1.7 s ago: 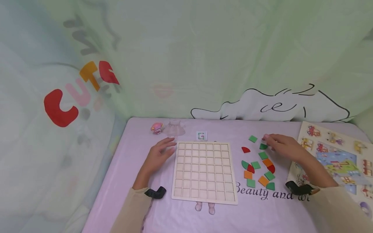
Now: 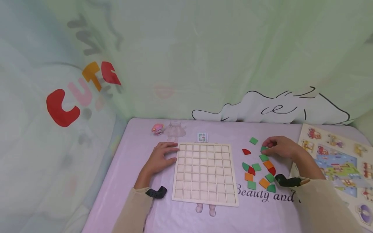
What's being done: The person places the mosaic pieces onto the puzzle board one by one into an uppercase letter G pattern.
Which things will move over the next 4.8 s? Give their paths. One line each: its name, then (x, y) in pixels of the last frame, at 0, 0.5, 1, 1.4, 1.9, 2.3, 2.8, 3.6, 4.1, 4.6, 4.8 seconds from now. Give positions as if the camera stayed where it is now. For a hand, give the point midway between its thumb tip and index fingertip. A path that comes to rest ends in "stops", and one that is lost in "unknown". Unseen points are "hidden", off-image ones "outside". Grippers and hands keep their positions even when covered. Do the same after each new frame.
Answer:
green quarter-circle tile: (263, 149) (263, 150) (263, 149) (264, 148) (261, 150) (248, 144) (228, 147) (211, 153) (210, 155) stops
right hand: (270, 150) (271, 150) (272, 148) (272, 147) (268, 148) (254, 145) (236, 148) (220, 151) (219, 154) stops

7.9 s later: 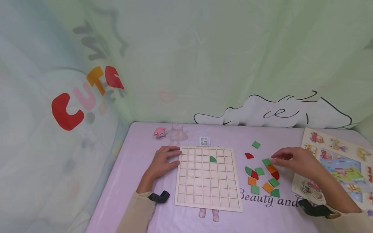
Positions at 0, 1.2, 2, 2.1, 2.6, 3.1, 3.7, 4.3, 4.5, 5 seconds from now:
orange square tile: (271, 169) (267, 168) (264, 169) (264, 169) (261, 164) (240, 159) (223, 156) (207, 155) stops
right hand: (279, 160) (276, 167) (274, 170) (274, 170) (269, 167) (249, 161) (230, 155) (216, 153) stops

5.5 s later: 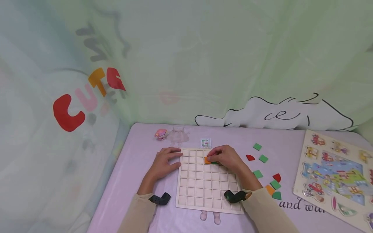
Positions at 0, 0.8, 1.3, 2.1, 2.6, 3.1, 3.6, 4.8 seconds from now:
right hand: (216, 158) (215, 159) (216, 159) (217, 157) (240, 147) (265, 145) (266, 147) (263, 149)

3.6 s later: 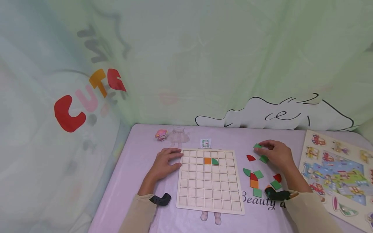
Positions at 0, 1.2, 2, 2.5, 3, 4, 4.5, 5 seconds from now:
green square tile: (258, 146) (255, 148) (230, 148) (209, 154) (203, 156) (200, 160) stops
right hand: (266, 147) (264, 149) (237, 147) (219, 152) (212, 153) (211, 159) (211, 159) (218, 157)

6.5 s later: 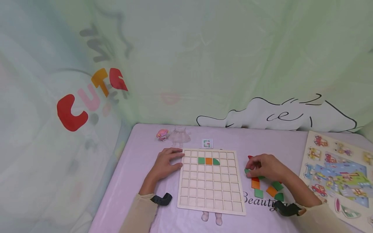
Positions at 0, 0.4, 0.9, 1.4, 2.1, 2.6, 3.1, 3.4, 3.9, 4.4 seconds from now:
green quarter-circle tile: (247, 172) (247, 171) (247, 172) (247, 172) (246, 169) (230, 160) (210, 157) (202, 158) (195, 158) (194, 161)
right hand: (254, 173) (255, 173) (255, 173) (256, 173) (253, 170) (236, 160) (220, 156) (212, 156) (205, 157) (204, 158)

